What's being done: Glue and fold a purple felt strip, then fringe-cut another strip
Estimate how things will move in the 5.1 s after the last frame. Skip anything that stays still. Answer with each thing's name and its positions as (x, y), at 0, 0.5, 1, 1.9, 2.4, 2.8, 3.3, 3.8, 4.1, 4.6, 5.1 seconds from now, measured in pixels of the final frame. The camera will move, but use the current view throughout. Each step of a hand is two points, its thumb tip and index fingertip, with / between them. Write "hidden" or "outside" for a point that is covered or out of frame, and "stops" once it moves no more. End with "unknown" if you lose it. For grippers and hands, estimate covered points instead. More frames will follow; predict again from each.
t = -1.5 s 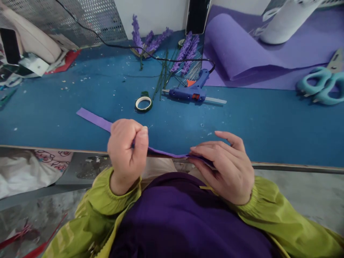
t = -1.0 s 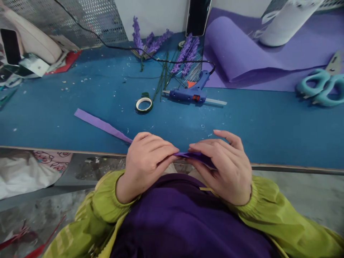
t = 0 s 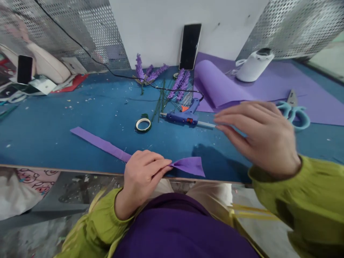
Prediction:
long purple felt strip: (126, 157) (125, 157) (118, 159) stops
blue hot glue gun: (185, 118) (185, 117) (213, 133) (206, 162) (206, 160) (205, 159) (203, 157) (200, 156) (201, 157) (200, 150) (201, 147)
left hand: (171, 165)/(172, 163) (170, 163)/(171, 160) (161, 154)/(162, 153) (161, 155)/(162, 152) stops
right hand: (220, 125)/(214, 122) (189, 111)/(181, 110) (209, 139)/(199, 129) (204, 155)/(198, 153) (205, 152)/(202, 153) (204, 152)/(201, 153) (203, 150)/(202, 151) (200, 152)/(200, 151) (200, 151)/(201, 151) (194, 156)/(202, 147) (198, 151)/(206, 148)

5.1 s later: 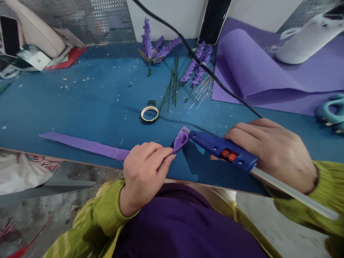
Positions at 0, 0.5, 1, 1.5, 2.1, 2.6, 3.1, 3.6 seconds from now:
long purple felt strip: (121, 155) (121, 155) (121, 155) (122, 155) (122, 156) (118, 160) (121, 167) (129, 164)
blue hot glue gun: (223, 149) (225, 147) (227, 149) (229, 164) (208, 111) (205, 116) stops
left hand: (172, 154)/(173, 152) (172, 155)/(173, 152) (173, 155)/(174, 152) (172, 154)/(174, 152) (176, 159)/(176, 157) (177, 163)/(178, 161) (183, 173)/(185, 168) (197, 182)/(194, 172)
right hand: (220, 154)/(228, 150) (222, 150)/(230, 148) (222, 153)/(233, 149) (226, 156)/(225, 155) (224, 111)/(207, 104) (244, 160)/(243, 152) (226, 181)/(228, 180) (224, 183)/(230, 186)

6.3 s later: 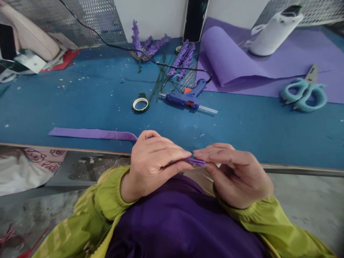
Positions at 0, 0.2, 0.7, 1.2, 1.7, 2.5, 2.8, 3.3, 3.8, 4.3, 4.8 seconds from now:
long purple felt strip: (131, 137) (130, 136) (130, 135) (129, 134) (124, 138) (124, 138) (121, 139) (121, 139) (176, 155) (180, 156) (177, 150)
left hand: (193, 160)/(192, 158) (192, 159)/(190, 161) (196, 163)/(192, 162) (195, 162)/(192, 159) (187, 164)/(180, 152) (183, 156)/(179, 156) (181, 157)/(175, 153) (182, 157)/(175, 156) (171, 151)/(173, 155) (172, 155)/(179, 157) (166, 147)/(169, 151)
right hand: (202, 164)/(207, 158) (202, 163)/(205, 157) (200, 163)/(199, 159) (200, 162)/(200, 159) (203, 162)/(203, 158) (208, 163)/(205, 162) (212, 165)/(219, 159) unknown

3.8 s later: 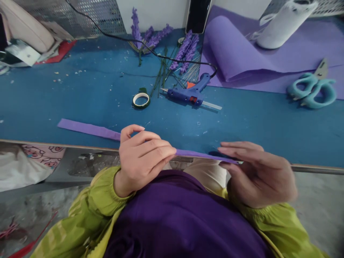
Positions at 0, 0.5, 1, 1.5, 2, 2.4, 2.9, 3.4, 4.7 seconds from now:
long purple felt strip: (178, 153) (183, 154) (179, 148) (179, 147) (179, 146) (190, 152) (181, 145) (189, 149) (206, 142)
left hand: (173, 149)/(176, 153) (174, 153)/(182, 155) (168, 145)/(172, 149) (171, 144)/(174, 149) (171, 145)/(174, 149) (182, 150)/(185, 150) (166, 143)/(169, 146) (172, 152)/(178, 150) (136, 137)/(144, 135)
right hand: (217, 164)/(228, 148) (197, 154)/(189, 159) (220, 145)/(223, 149) (221, 148)/(232, 137) (218, 149)/(233, 131) (203, 150)/(198, 150) (217, 147)/(219, 136) (209, 149)/(201, 146) (263, 147)/(256, 142)

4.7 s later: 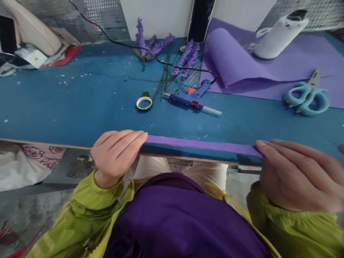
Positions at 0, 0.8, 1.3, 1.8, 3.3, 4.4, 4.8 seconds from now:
long purple felt strip: (207, 145) (217, 149) (246, 142) (266, 148) (230, 104) (240, 120) (242, 124)
left hand: (139, 139)/(148, 137) (138, 141)/(143, 138) (143, 133)/(136, 135) (176, 128)/(198, 136) (213, 91)/(220, 84) (215, 114)/(228, 110) (217, 119)/(232, 116)
right hand: (262, 152)/(255, 146) (264, 152)/(267, 147) (273, 148)/(279, 140) (295, 154)/(329, 151) (221, 89)/(218, 94) (246, 68)/(256, 89) (232, 81)/(238, 95)

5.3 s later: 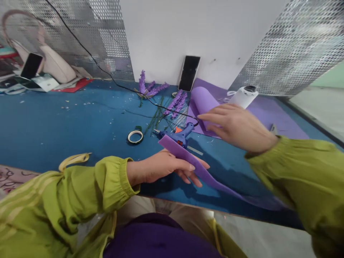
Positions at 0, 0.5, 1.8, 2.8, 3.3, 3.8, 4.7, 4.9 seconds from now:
long purple felt strip: (215, 183) (207, 185) (201, 144) (224, 192) (225, 201) (200, 189) (165, 173) (165, 175)
blue hot glue gun: (178, 136) (175, 134) (128, 117) stops
left hand: (196, 169)/(211, 169) (197, 176)/(216, 177) (186, 138)/(193, 134) (147, 156)/(148, 159) (134, 154)/(138, 154) (103, 139)/(125, 141) (189, 178)/(185, 179) (185, 176)/(182, 179)
right hand: (208, 125)/(198, 118) (188, 124)/(182, 125) (205, 144)/(203, 145) (247, 207)/(243, 193) unknown

